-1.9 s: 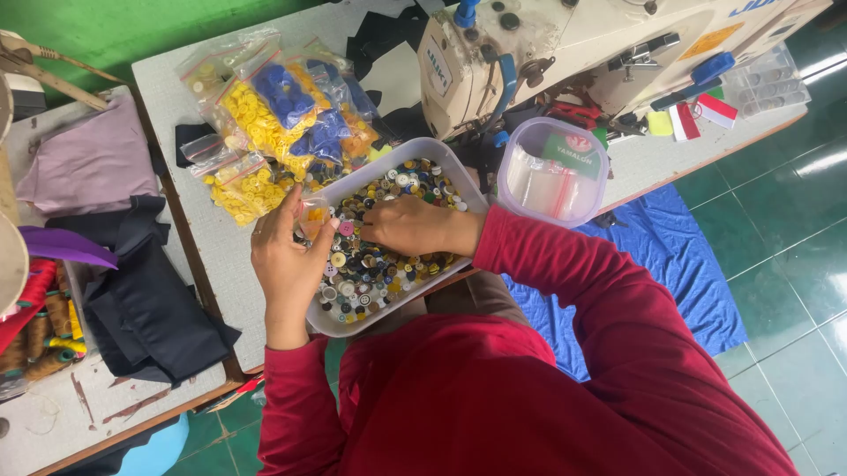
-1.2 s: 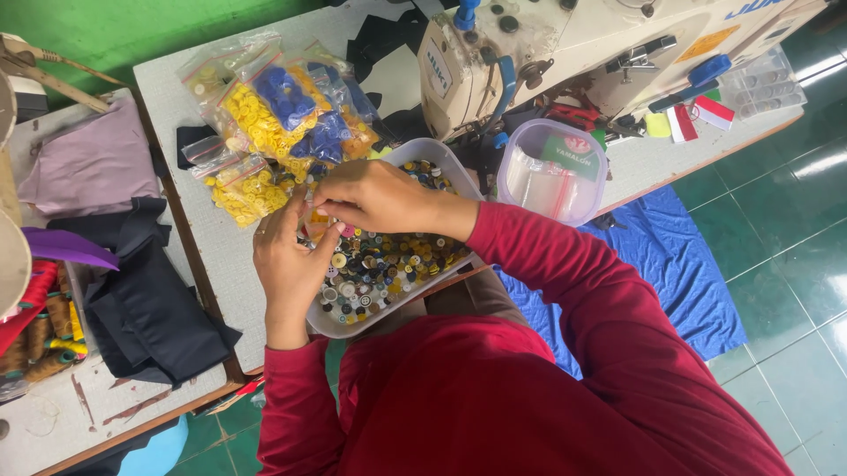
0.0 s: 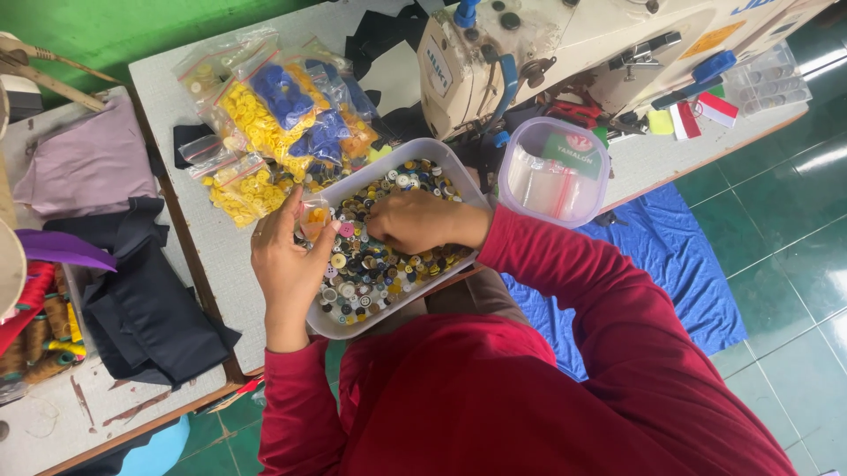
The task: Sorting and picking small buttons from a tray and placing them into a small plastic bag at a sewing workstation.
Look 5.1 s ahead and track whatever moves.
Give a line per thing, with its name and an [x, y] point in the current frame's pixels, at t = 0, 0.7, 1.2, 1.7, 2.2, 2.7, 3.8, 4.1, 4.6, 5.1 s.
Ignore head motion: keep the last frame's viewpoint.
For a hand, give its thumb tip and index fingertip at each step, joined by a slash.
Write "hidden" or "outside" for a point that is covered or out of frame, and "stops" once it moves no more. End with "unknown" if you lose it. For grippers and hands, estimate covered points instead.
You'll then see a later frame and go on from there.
left hand: [339, 223]/[300, 188] [338, 222]/[301, 188] [339, 224]/[302, 187] [341, 226]/[309, 194] [335, 224]/[314, 201] [339, 224]/[308, 198] stops
right hand: [388, 236]/[389, 238] [377, 214]/[381, 219] [383, 210]/[387, 216] [329, 208]/[326, 206] [326, 220]/[336, 223] [393, 242]/[394, 245] [392, 255]/[395, 257] [358, 224]/[353, 232] [337, 199]/[324, 200] [386, 245]/[385, 246]

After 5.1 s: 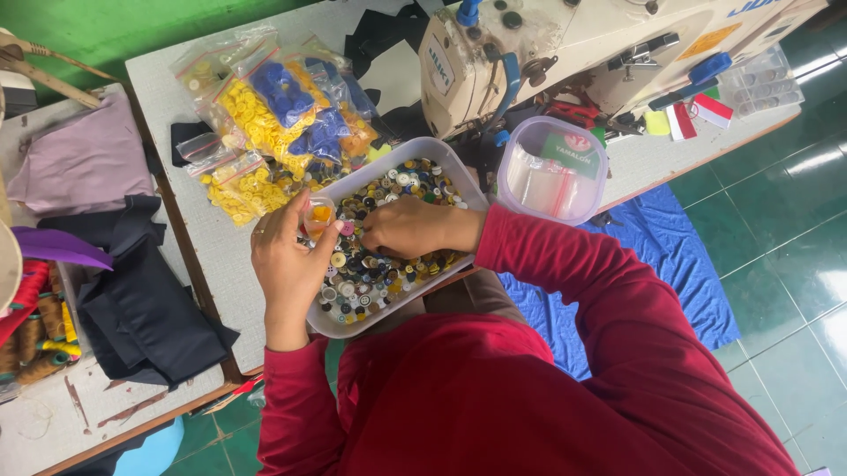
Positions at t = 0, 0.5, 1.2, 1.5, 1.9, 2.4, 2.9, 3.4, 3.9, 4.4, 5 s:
small zip bag of orange buttons: [319, 216] [318, 215] [320, 215] [321, 214] [320, 216] [320, 215] [319, 215] [320, 215] [313, 223] [291, 212] [301, 217]
left hand: [339, 224]/[308, 192] [340, 222]/[308, 192] [342, 224]/[309, 193] [342, 224]/[309, 192] [342, 223]/[309, 192] [341, 224]/[309, 191] [341, 223]/[308, 192] [341, 224]/[309, 192] [330, 220]/[312, 202] [301, 210]/[278, 192] [294, 207]/[268, 181]
right hand: [385, 245]/[384, 245] [379, 248]/[373, 251] [395, 257]/[396, 251] [393, 253]/[397, 252] [389, 240]/[390, 242] [394, 241]/[395, 237] [384, 246]/[395, 241] [382, 243]/[383, 245] [314, 208]/[308, 213] [333, 254]/[332, 259] [352, 264]/[344, 260]

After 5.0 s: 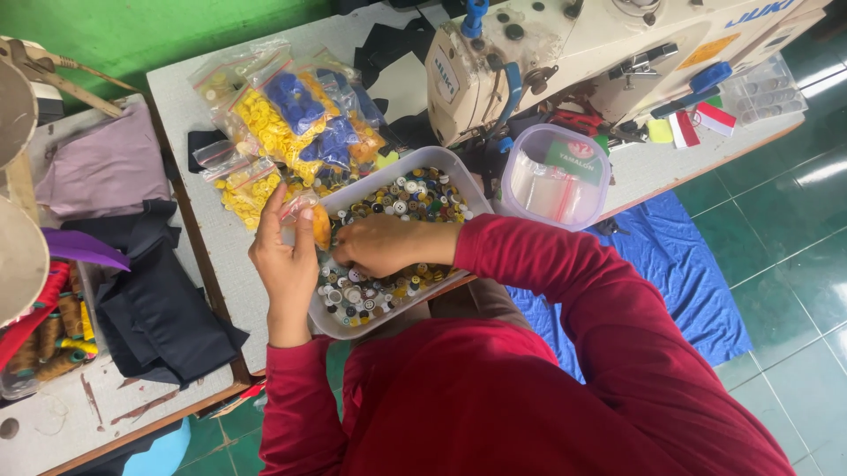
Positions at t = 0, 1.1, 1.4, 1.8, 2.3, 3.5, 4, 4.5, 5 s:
small zip bag of orange buttons: [311, 219] [350, 211] [354, 214] [361, 220] [363, 223] [359, 215] [337, 198] [338, 201] [333, 211]
left hand: [305, 210]/[281, 185] [334, 202]/[337, 207] [335, 205]/[337, 206] [347, 212]/[343, 213] [353, 215]/[348, 216] [345, 216]/[335, 221] [344, 212]/[337, 194] [365, 227]/[339, 193] [348, 217]/[338, 218]
right hand: [360, 267]/[352, 264] [354, 189]/[354, 186] [357, 195]/[358, 193] [357, 207]/[365, 210] [358, 208]/[363, 209] [356, 204]/[348, 191] [354, 220]/[344, 190] [349, 216]/[352, 208] [346, 213]/[344, 208]

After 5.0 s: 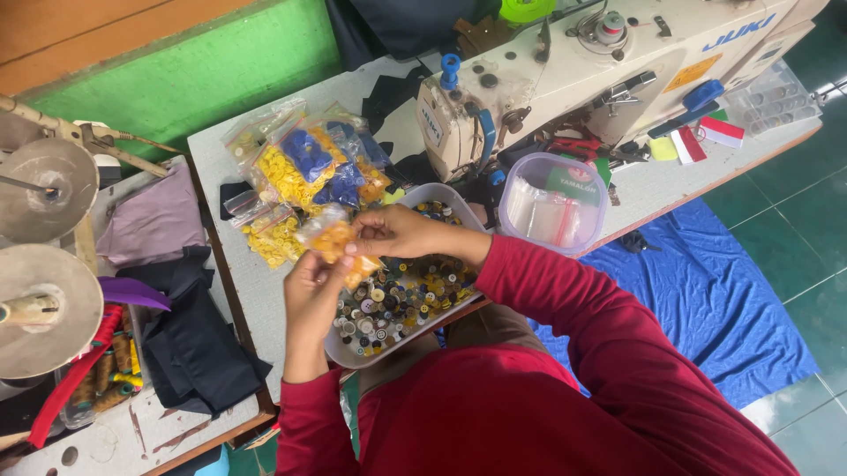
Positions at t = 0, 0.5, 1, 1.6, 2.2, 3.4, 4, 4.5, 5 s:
small zip bag of orange buttons: [339, 249] [263, 224] [274, 224] stops
small clear zip bag: hidden hidden hidden hidden hidden [561, 208] [369, 262] [348, 240] [361, 255]
left hand: [352, 253]/[344, 254] [263, 235]/[247, 227] [279, 245]/[235, 231] [315, 266]/[288, 235] [314, 265]/[302, 234] [347, 255]/[327, 232] [395, 272]/[372, 232] [342, 245]/[313, 223] [354, 251]/[356, 254]
right hand: [350, 250]/[351, 244] [411, 286]/[408, 273] [436, 240]/[433, 238] [540, 221]/[535, 213] [544, 200]/[544, 192] [557, 189]/[554, 183] [371, 247]/[362, 247] [371, 230]/[355, 216] [372, 238]/[354, 222]

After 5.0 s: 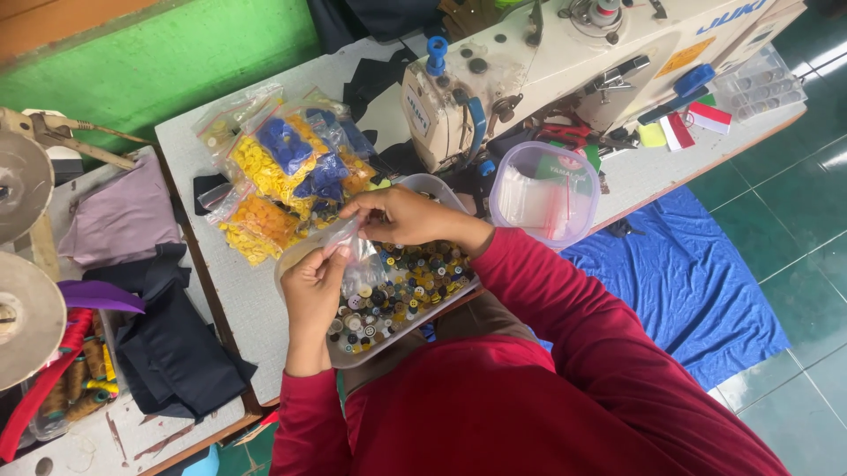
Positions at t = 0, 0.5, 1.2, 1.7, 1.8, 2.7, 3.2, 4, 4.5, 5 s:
small clear zip bag: [349, 251] [338, 245] [347, 256] [351, 255] [351, 255] [289, 244] [298, 242] [323, 253] [321, 246] [291, 243]
left hand: [341, 247]/[344, 249] [351, 255]/[340, 260] [383, 257]/[344, 219] [385, 264]/[346, 225] [381, 259]/[349, 226] [313, 239]/[284, 222] [323, 243]/[294, 223] [348, 253]/[322, 231] [344, 251]/[313, 228] [310, 242]/[278, 225]
right hand: [361, 233]/[341, 216] [355, 256]/[346, 253] [344, 256]/[342, 248] [350, 247]/[357, 243] [349, 249]/[357, 249] [353, 320]/[339, 308] [356, 284]/[357, 288] [324, 233]/[311, 233] [318, 225]/[301, 221] [367, 286]/[355, 287]

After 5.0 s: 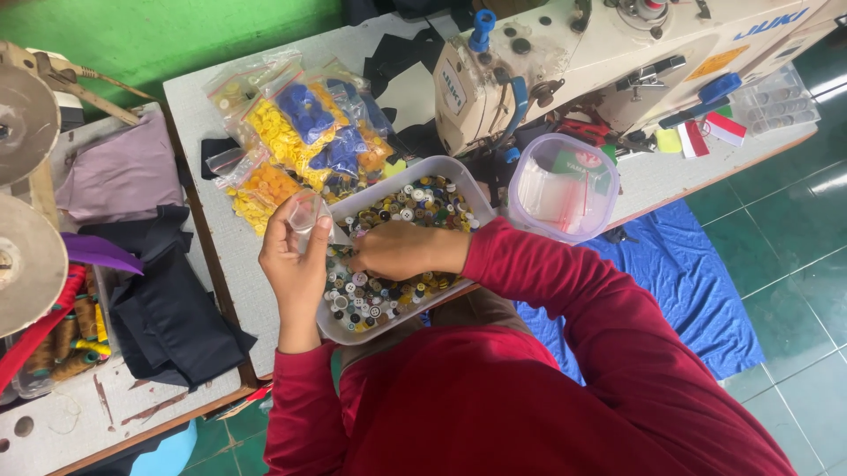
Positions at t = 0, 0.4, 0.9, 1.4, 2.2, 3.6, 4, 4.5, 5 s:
small clear zip bag: [307, 217] [306, 216] [311, 215] [313, 213] [312, 214] [329, 223] [350, 231] [305, 217] [309, 217]
left hand: [327, 217]/[296, 197] [326, 218]/[294, 198] [336, 219]/[306, 196] [337, 219]/[308, 196] [333, 220]/[307, 197] [354, 226]/[322, 198] [376, 237]/[351, 206] [315, 216]/[295, 197] [316, 227]/[295, 208]
right hand: [378, 267]/[364, 268] [376, 261]/[362, 270] [341, 298]/[338, 304] [341, 286]/[345, 295] [383, 196]/[379, 200] [392, 206]/[390, 208] [355, 214]/[341, 215] [379, 248]/[378, 258] [360, 278]/[356, 278]

